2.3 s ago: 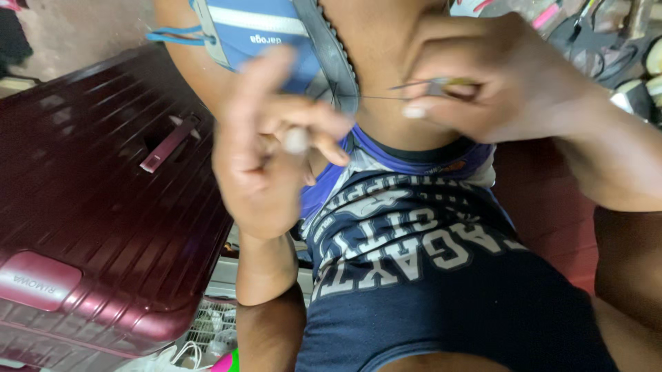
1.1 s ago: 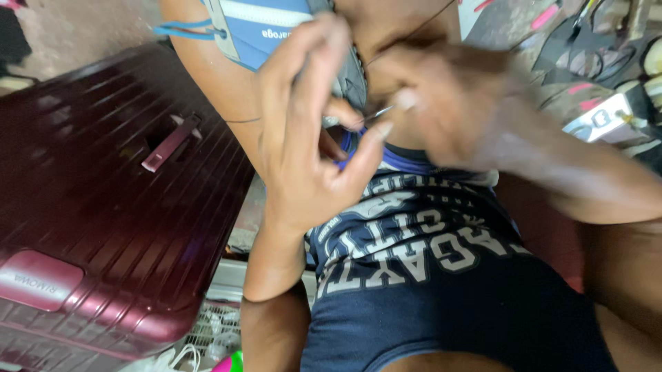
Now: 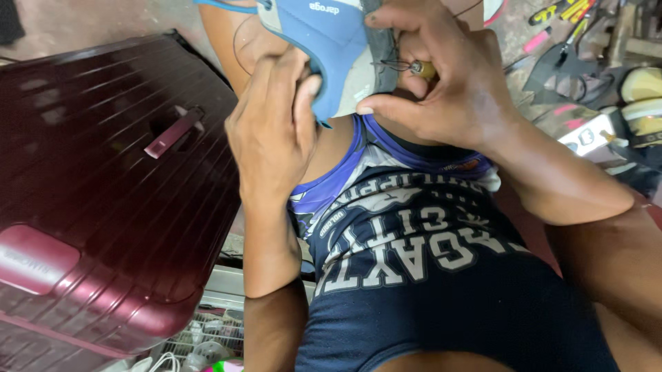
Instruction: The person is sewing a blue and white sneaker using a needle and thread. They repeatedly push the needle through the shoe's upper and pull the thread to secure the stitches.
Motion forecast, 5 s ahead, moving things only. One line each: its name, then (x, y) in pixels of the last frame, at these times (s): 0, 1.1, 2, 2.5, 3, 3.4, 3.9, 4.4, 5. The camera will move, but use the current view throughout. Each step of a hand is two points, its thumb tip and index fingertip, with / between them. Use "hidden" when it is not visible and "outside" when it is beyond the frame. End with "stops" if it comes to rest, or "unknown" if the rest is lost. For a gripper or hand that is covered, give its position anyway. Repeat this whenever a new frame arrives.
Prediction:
blue and white sneaker: (333, 41) (313, 38) (296, 33) (305, 44) (309, 42) (312, 41) (314, 40) (316, 37) (317, 32)
sewing awl with yellow handle: (419, 69) (483, 33) (352, 34) (397, 58) (437, 79) (436, 74) (382, 60) (387, 52) (377, 54)
black thread: (393, 65) (414, 54) (259, 80) (275, 99) (431, 24) stops
left hand: (303, 82)/(288, 69) (288, 81)/(283, 87) (293, 95)/(264, 135) (227, 113)/(234, 99) (342, 82)/(327, 97) (344, 82)/(318, 111) (345, 83)/(307, 119) (349, 80)/(316, 110) (351, 73)/(317, 108)
right hand: (364, 104)/(385, 19) (447, 39)/(445, 53) (313, 18)/(336, 36) outside/(465, 13) (416, 72)/(398, 60) (412, 65)/(394, 53) (412, 63)/(405, 57) (416, 58)/(400, 48) (406, 59)/(411, 46)

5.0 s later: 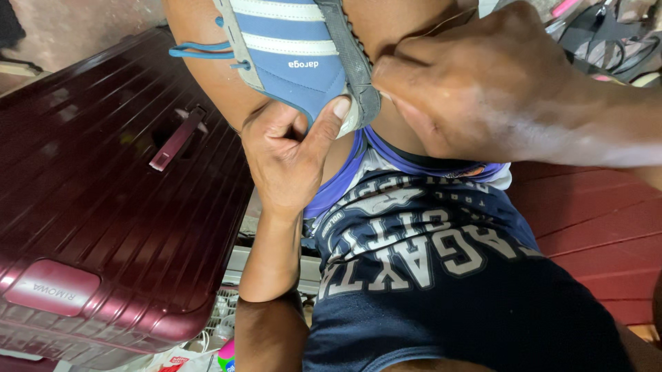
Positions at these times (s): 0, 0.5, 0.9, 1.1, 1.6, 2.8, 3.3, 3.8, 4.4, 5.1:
blue and white sneaker: (305, 64) (297, 65) (323, 85) (351, 94) (323, 101) (315, 79) (311, 89) stops
sewing awl with yellow handle: (370, 86) (396, 84) (421, 82) (462, 88) (427, 95) hidden hidden hidden (372, 130) (413, 117)
black thread: (440, 25) (334, 99) (257, 152) (223, 176) (256, 113) (398, 73) (407, 94) (344, 129) (279, 165) (404, 143)
left hand: (343, 103)/(308, 140) (332, 97)/(313, 129) (303, 144)/(281, 143) (298, 168)/(281, 159) (299, 125)/(312, 123) (311, 110)/(298, 136) (313, 149)/(294, 138) (356, 128)/(348, 113) (415, 140)/(338, 68) (426, 155)/(323, 65)
right hand: (402, 92)/(407, 78) (375, 99)/(379, 77) (399, 97)/(408, 83) (415, 92)/(436, 90) (396, 105)/(411, 96) unknown

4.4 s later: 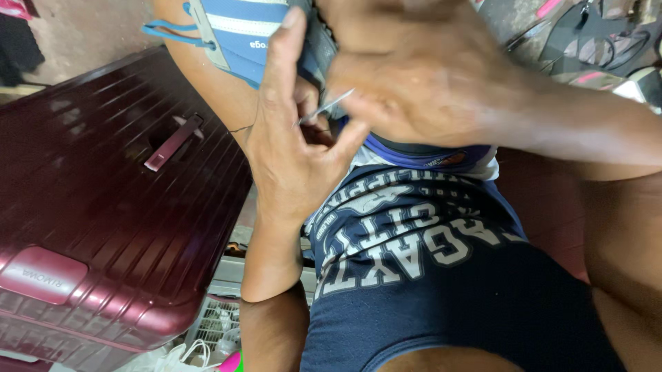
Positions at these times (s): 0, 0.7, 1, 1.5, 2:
blue and white sneaker: (259, 43) (259, 43) (259, 43) (271, 69) (271, 81)
sewing awl with yellow handle: (336, 101) (373, 86) (389, 79) (381, 77) (388, 69)
black thread: (242, 129) (364, 107) (355, 57) (264, 109) (244, 110)
left hand: (378, 109)/(288, 29) (388, 121)/(271, 24) (286, 121)/(205, 85) (253, 126)/(242, 145) (199, 140)/(205, 137)
right hand: (343, 105)/(348, 79) (377, 85)/(365, 62) (413, 68)/(389, 52) (336, 122)/(341, 44) (340, 110)/(352, 32)

